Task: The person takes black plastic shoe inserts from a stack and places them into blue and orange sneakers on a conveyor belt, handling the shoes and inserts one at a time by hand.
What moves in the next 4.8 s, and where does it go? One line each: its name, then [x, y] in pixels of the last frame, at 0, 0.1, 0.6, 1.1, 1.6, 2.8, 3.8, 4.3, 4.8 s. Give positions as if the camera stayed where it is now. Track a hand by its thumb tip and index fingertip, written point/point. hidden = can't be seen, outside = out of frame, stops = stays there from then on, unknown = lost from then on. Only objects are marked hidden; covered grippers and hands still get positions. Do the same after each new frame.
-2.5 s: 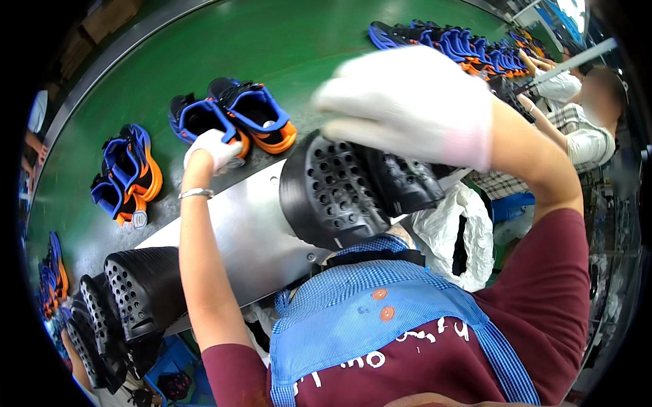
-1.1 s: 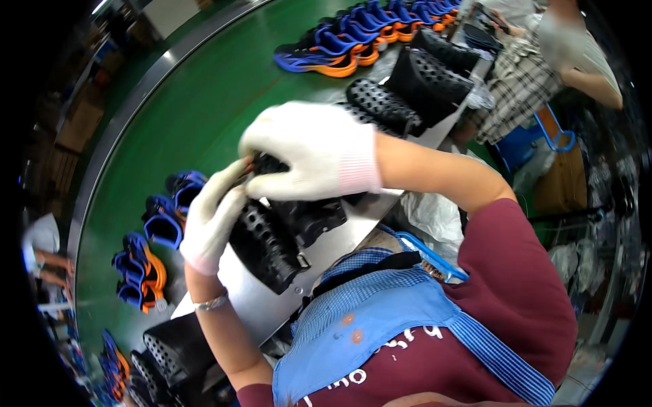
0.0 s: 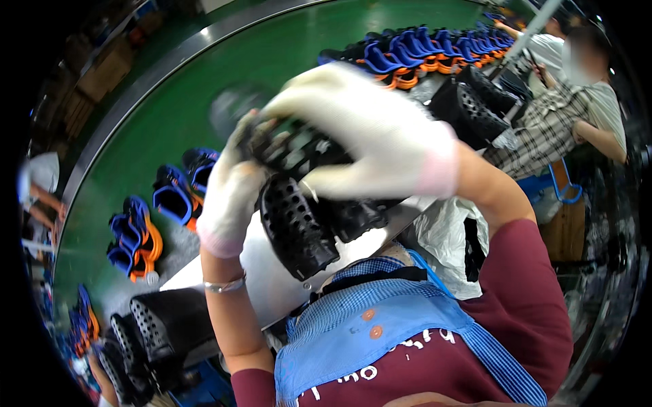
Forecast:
blue and orange sneaker: [202, 168] [202, 168] [202, 168] [215, 184] [245, 165] [239, 163] [212, 178] stops
black perforated shoe insert: [290, 142] [242, 161] [185, 177] [207, 172] [237, 156] hidden hidden hidden hidden
left hand: [251, 154]/[261, 118] [190, 184]/[240, 146] [175, 185]/[194, 156] [202, 177]/[189, 157] [228, 140]/[224, 135] [278, 185]/[277, 185] [311, 344]/[309, 338] [341, 368]/[349, 368] [314, 351]/[328, 359]
right hand: [317, 169]/[276, 111] [282, 195]/[241, 153] [221, 186]/[240, 157] [234, 159]/[255, 136] [253, 146]/[273, 124] [233, 169]/[234, 164] [462, 282]/[464, 282] [426, 223]/[429, 225] [414, 216]/[417, 219]

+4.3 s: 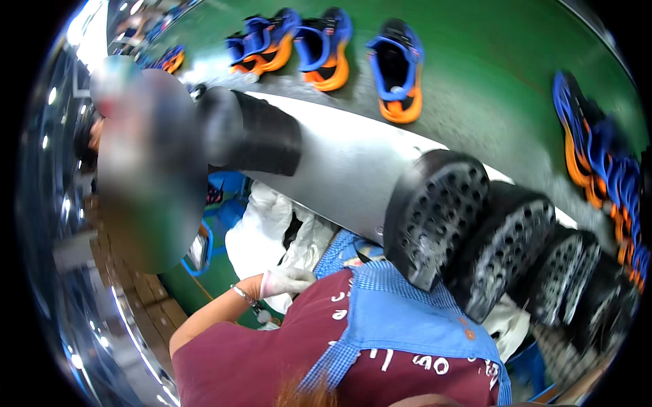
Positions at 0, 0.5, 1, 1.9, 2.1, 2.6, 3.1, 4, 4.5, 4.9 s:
stack of black shoe inserts: [197, 109] [197, 109] [197, 109] [197, 109] [193, 124] [200, 111] [207, 112] [198, 132] [206, 141] [190, 132]
left hand: [314, 286]/[317, 289] [315, 262]/[315, 276] [301, 242]/[309, 224] [186, 156]/[166, 146] [196, 142]/[168, 137] [202, 132]/[172, 127] [210, 132]/[177, 119] [197, 154]/[169, 138] [207, 160]/[186, 154] [200, 138]/[161, 137]
right hand: [485, 283]/[484, 286] [487, 273]/[486, 278] [441, 284]/[443, 289] [420, 243]/[424, 241] [421, 249]/[425, 248] [386, 237]/[387, 238] [283, 208]/[270, 190] [190, 148]/[173, 139] [184, 131]/[177, 119] [166, 131]/[163, 119]

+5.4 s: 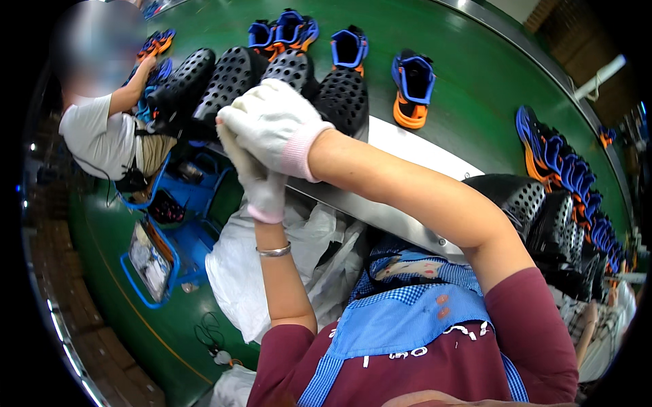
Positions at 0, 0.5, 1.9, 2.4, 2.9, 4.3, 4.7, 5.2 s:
black perforated shoe insert: [523, 209] [523, 209] [523, 209] [523, 209] [523, 209] [523, 209] [523, 209] [537, 222]
stack of black shoe inserts: [286, 83] [270, 95] stops
left hand: [293, 149]/[223, 118] [182, 168]/[176, 155] [460, 212]/[461, 191] [471, 191]/[467, 176] [498, 199]/[491, 176] [139, 133]/[128, 124] [163, 125]/[142, 112] [133, 122]/[114, 110]
right hand: [241, 131]/[233, 122] [349, 144]/[366, 96] [507, 257]/[529, 234] [526, 270]/[543, 234] [525, 252]/[537, 224] [527, 258]/[539, 229] [520, 257]/[536, 224] [539, 269]/[559, 241]

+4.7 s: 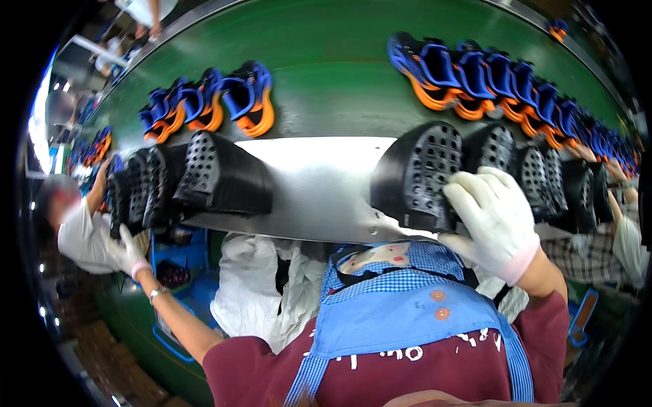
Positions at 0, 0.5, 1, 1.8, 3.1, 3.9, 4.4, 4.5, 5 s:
blue and orange sneaker: [423, 71] [423, 71] [423, 71] hidden [381, 56] [377, 63] [369, 56] [366, 54] [357, 70]
black perforated shoe insert: [432, 175] [445, 196] [321, 163] [370, 39] [395, 63] hidden hidden hidden hidden
black perforated shoe insert: [496, 153] [496, 153] [496, 153] [496, 153] [496, 153] [496, 153] [496, 153] [496, 153] [501, 177]
left hand: [121, 222]/[105, 218] [103, 227]/[88, 223] [207, 131]/[319, 83] outside [422, 96]/[416, 86] [420, 105]/[401, 103] [400, 76]/[385, 83] [395, 64]/[386, 73] [365, 94]/[356, 81]
right hand: [452, 236]/[452, 194] [469, 254]/[481, 214] [409, 247]/[422, 213] [427, 66]/[436, 60] [402, 69]/[410, 69] [380, 63]/[385, 59] [501, 196]/[508, 146] [505, 249]/[518, 181] [504, 239]/[522, 203]

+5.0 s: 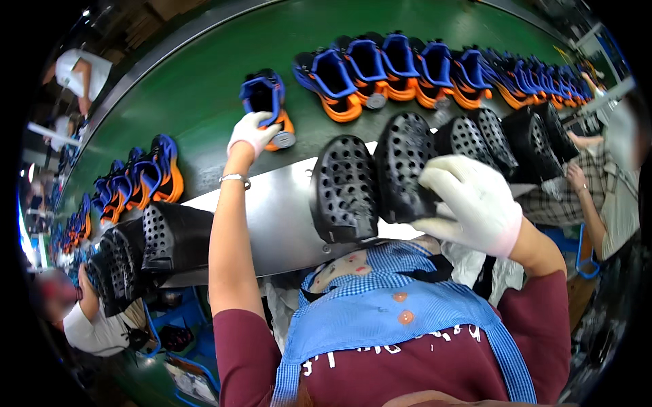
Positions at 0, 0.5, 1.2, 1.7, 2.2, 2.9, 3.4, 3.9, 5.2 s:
blue and orange sneaker: [266, 108] [245, 104] stops
blue and orange sneaker: [329, 84] [329, 84] [329, 84] [329, 84] [312, 92] [311, 91] [310, 97] [312, 96] [259, 98]
black perforated shoe insert: [407, 166] [385, 137] [300, 75] [330, 85] [316, 82] hidden hidden hidden hidden
black perforated shoe insert: [346, 188] [346, 188] [346, 188] [346, 188] [346, 188] [346, 188] [346, 188] [346, 188] [378, 178]
left hand: [278, 128]/[270, 118] [307, 66]/[346, 73] [290, 60]/[292, 54] [327, 84]/[332, 88] [331, 114]/[328, 107] [335, 118]/[331, 116] [333, 125]/[328, 126] [343, 116]/[329, 121] [320, 192]/[326, 181]
right hand: [426, 225]/[429, 185] [440, 208]/[439, 147] [337, 97]/[359, 80] [348, 87]/[369, 84] [319, 78]/[344, 71] [306, 94]/[321, 92] [304, 88]/[303, 87] [308, 94]/[319, 91] [414, 234]/[421, 195]

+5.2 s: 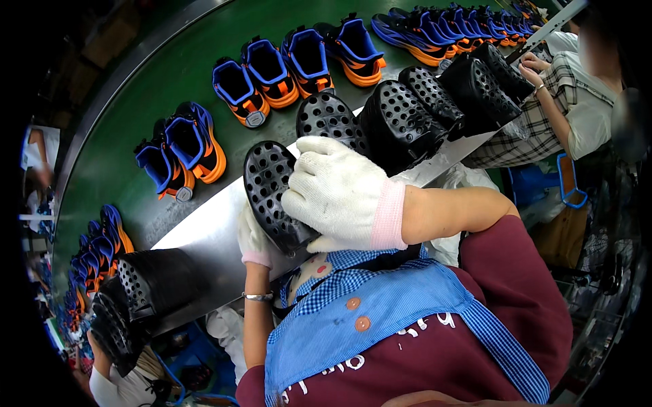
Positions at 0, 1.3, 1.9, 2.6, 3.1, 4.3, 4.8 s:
blue and orange sneaker: [239, 92] [239, 92] [239, 92] [190, 119] [188, 117] [189, 118] [189, 123]
black perforated shoe insert: [275, 193] [176, 154] [173, 140] [193, 110] [187, 115] hidden hidden
left hand: [248, 212]/[253, 198] [122, 153]/[140, 119] [152, 140]/[170, 133] [209, 137]/[207, 129] [213, 135]/[211, 127] [219, 132]/[215, 143] [209, 141]/[186, 122]
right hand: [316, 240]/[307, 205] [221, 174]/[204, 127] [185, 138]/[186, 119] [199, 97]/[218, 88] [192, 117]/[203, 107] [263, 159]/[247, 122] [333, 189]/[323, 137]

